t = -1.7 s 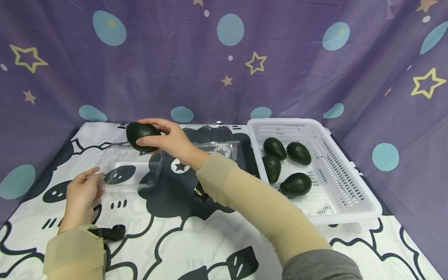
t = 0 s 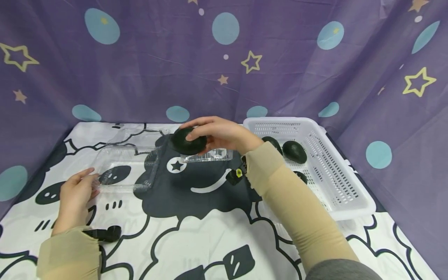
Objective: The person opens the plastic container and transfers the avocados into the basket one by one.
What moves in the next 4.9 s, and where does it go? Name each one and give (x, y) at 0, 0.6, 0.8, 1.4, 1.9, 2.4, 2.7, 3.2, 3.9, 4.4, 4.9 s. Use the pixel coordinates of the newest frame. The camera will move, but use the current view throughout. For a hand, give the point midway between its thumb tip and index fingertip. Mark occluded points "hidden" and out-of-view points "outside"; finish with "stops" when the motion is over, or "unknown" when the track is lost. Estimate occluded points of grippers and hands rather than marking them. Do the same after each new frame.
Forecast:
dark green avocado: (188, 141) (209, 138) (217, 137) (242, 132) (260, 134) (277, 138) (281, 142) (290, 149) (292, 155) (290, 159) (289, 161)
right hand: (179, 132) (201, 130) (209, 128) (235, 123) (254, 125) (271, 129) (276, 134) (283, 141) (284, 150) (282, 154) (281, 157)

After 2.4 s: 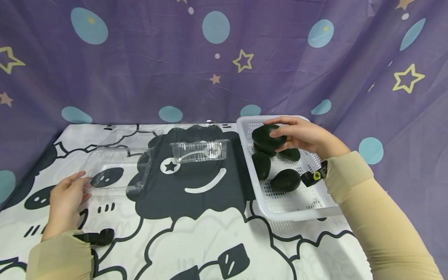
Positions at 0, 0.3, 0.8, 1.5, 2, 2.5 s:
dark green avocado: (269, 137) (273, 141) (283, 148) (285, 153) (283, 157) (283, 159)
right hand: (262, 128) (268, 133) (276, 140) (277, 149) (275, 152) (274, 156)

